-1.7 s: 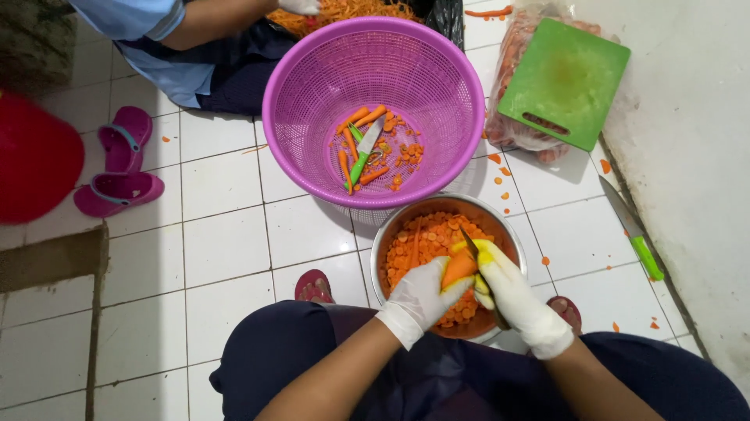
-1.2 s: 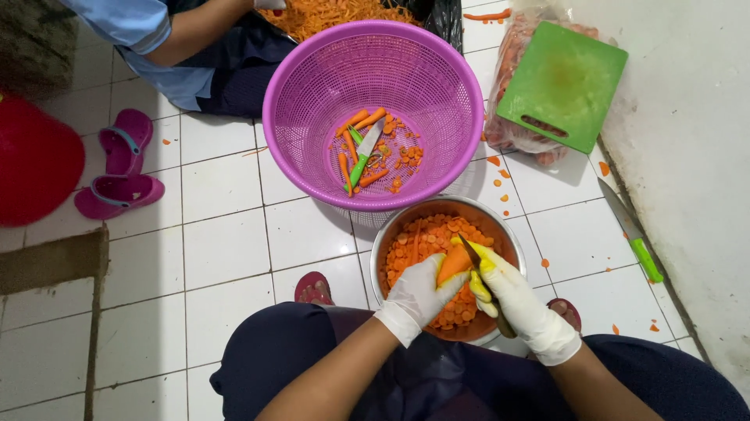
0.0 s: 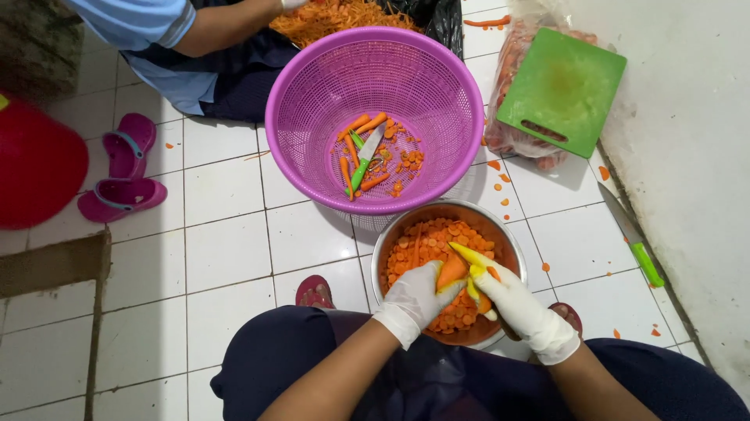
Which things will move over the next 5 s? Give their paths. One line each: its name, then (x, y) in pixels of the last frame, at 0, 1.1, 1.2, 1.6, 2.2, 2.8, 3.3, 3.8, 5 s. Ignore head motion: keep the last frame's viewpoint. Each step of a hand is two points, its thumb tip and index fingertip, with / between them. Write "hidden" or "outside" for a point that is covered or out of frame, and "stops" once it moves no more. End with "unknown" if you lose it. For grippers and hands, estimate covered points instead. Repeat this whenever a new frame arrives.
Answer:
peeled carrot: (451, 270) (455, 273) (453, 276) (458, 279) (447, 275) (443, 269) (443, 271) (466, 287) (447, 271)
knife with brown handle: (485, 295) (472, 275) (467, 273) (487, 298) (489, 302) (487, 301) (480, 295) (472, 265) (480, 289)
left hand: (460, 285)/(442, 276) (468, 288)/(450, 275) (468, 289)/(450, 277) (472, 297)/(457, 279) (457, 288)/(438, 272) (450, 285)/(433, 272) (453, 288)/(436, 281) (472, 304)/(458, 288) (461, 283)/(443, 263)
right hand: (477, 266)/(463, 249) (472, 263)/(460, 251) (467, 260)/(458, 254) (473, 249)/(467, 255) (477, 279)/(460, 251) (471, 276)/(450, 249) (469, 272)/(450, 259) (469, 257)/(462, 245) (477, 281)/(470, 250)

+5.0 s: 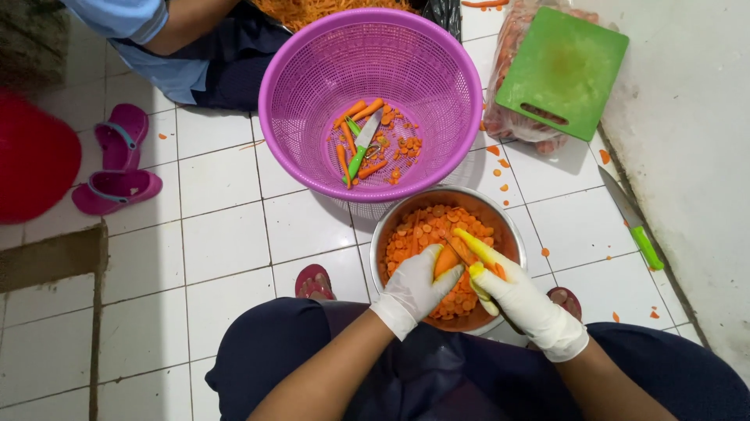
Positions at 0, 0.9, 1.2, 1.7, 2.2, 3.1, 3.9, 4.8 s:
peeled carrot: (445, 261) (446, 263) (447, 266) (449, 256) (464, 276) (450, 251) (450, 264) (446, 265)
knife with brown handle: (478, 278) (484, 288) (459, 264) (485, 286) (493, 301) (485, 282) (491, 295) (485, 300)
left hand: (460, 272)/(442, 253) (457, 279)/(439, 271) (454, 277)/(437, 271) (456, 275)/(440, 269) (466, 288)/(450, 279) (463, 267)/(445, 254) (463, 277)/(446, 264) (454, 281)/(442, 273)
right hand: (475, 270)/(468, 239) (471, 265)/(461, 241) (462, 262)/(455, 245) (467, 247)/(459, 235) (465, 247)/(457, 239) (477, 254)/(466, 235) (470, 257)/(464, 241) (460, 261)/(454, 247)

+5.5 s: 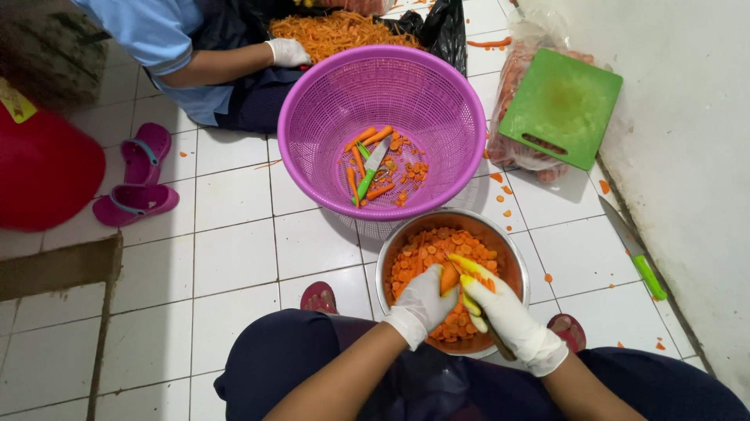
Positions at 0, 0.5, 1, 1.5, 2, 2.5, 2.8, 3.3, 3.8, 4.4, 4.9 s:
peeled carrot: (449, 278) (448, 278) (459, 292) (452, 293) (455, 284) (449, 282) (449, 281) (457, 289) (477, 303) (472, 306) (454, 304)
knife with brown handle: (483, 316) (483, 315) (484, 318) (458, 287) (480, 288) (464, 283) (481, 306) (484, 299) (499, 322) (496, 329) (486, 338)
left hand: (454, 292)/(445, 285) (454, 292)/(445, 285) (466, 306)/(455, 295) (454, 306)/(449, 296) (451, 299)/(442, 285) (449, 295)/(436, 288) (448, 294)/(433, 293) (462, 303)/(451, 300) (489, 319)/(475, 306) (485, 327)/(469, 306) (458, 314)/(455, 312)
right hand: (469, 280)/(453, 261) (468, 279)/(453, 263) (468, 269)/(456, 270) (460, 281)/(454, 283) (477, 266)/(474, 272) (464, 275)/(457, 268) (470, 268)/(458, 271) (477, 268)/(473, 279) (500, 282)/(488, 281) (493, 288)/(485, 289) (471, 299)/(459, 288)

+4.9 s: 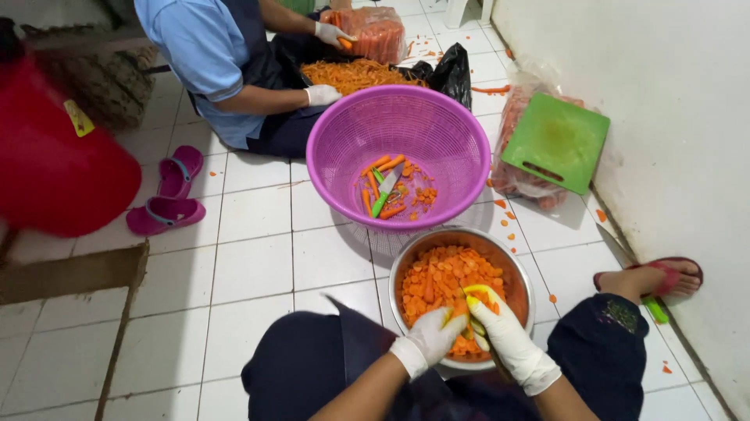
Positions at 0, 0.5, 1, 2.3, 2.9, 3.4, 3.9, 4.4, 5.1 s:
peeled carrot: (458, 310) (456, 306) (461, 306) (452, 301) (448, 297) (447, 302) (458, 304) (454, 296) (455, 297)
knife with brown handle: (487, 339) (488, 326) (480, 325) (475, 330) (469, 324) (461, 314) (466, 309) (484, 314) (485, 315)
left hand: (461, 318)/(459, 319) (457, 318)/(447, 322) (459, 315)/(452, 313) (453, 308)/(439, 307) (451, 306)/(439, 303) (450, 311)/(440, 306) (458, 315)/(448, 309) (456, 309)/(448, 302) (460, 304)/(448, 307)
right hand: (474, 302)/(463, 293) (483, 297)/(472, 292) (477, 290)/(467, 296) (469, 301)/(457, 294) (466, 295)/(454, 286) (460, 295)/(451, 284) (469, 292)/(462, 290) (487, 291)/(474, 294) (485, 293)/(479, 303)

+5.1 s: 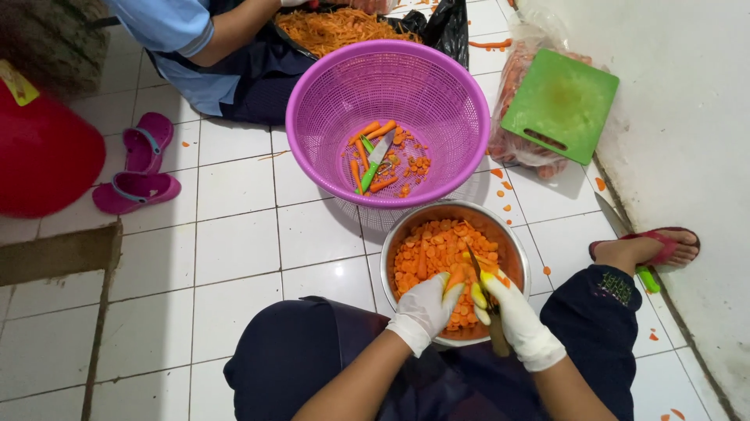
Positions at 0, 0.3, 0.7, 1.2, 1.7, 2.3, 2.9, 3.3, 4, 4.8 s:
peeled carrot: (455, 278) (457, 284) (455, 285) (466, 300) (457, 288) (461, 288) (459, 284) (456, 286) (463, 290) (445, 257)
knife with brown handle: (487, 298) (483, 313) (487, 315) (485, 312) (483, 311) (483, 306) (489, 309) (480, 308) (482, 299) (469, 285)
left hand: (461, 287)/(448, 288) (463, 296)/(455, 295) (459, 292)/(446, 288) (467, 304)/(453, 305) (464, 296)/(451, 294) (465, 297)/(458, 286) (451, 298)/(442, 296) (454, 298)/(447, 296) (461, 300)/(454, 287) (455, 262)/(445, 259)
right hand: (488, 275)/(481, 286) (475, 284)/(465, 270) (477, 283)/(462, 262) (473, 270)/(464, 273) (472, 278)/(463, 258) (479, 276)/(470, 285) (484, 282)/(470, 271) (476, 275)/(467, 281) (471, 267)/(470, 275) (472, 265)/(480, 250)

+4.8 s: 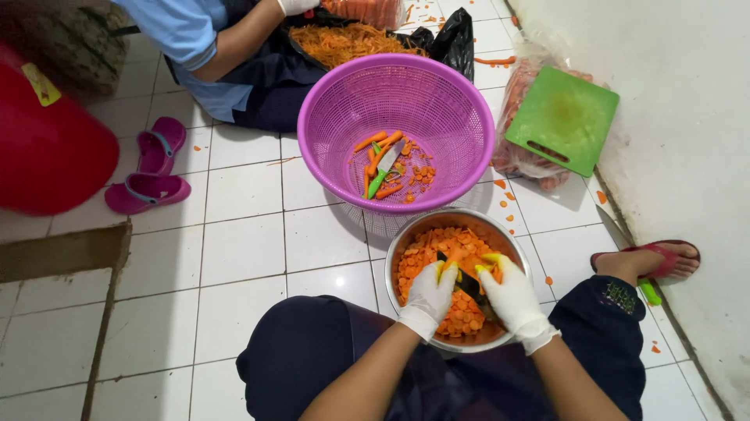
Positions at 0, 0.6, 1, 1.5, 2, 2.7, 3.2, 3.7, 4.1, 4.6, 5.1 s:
peeled carrot: (451, 262) (466, 254) (465, 274) (468, 279) (460, 280) (464, 290) (459, 280) (457, 278) (460, 278) (460, 287) (457, 281)
knife with brown handle: (475, 290) (487, 281) (547, 302) (507, 286) (488, 295) (468, 262) (467, 265) (475, 278) (482, 290) (456, 264) hidden
left hand: (462, 267)/(450, 265) (472, 267)/(470, 269) (464, 287)/(460, 278) (459, 293)/(454, 281) (457, 292)/(451, 280) (465, 299)/(457, 294) (460, 291)/(453, 286) (458, 288)/(453, 281) (460, 289)/(454, 283) (459, 296)/(455, 291) (456, 287)/(452, 283)
right hand: (478, 271)/(485, 257) (485, 301)/(492, 246) (532, 278)/(524, 255) (513, 256)/(491, 278) (482, 271)/(467, 259) (477, 271)/(472, 272) (475, 272)/(464, 269) (474, 272)/(461, 268) (480, 271)/(462, 266) (465, 274)/(464, 284) (468, 275)/(456, 273)

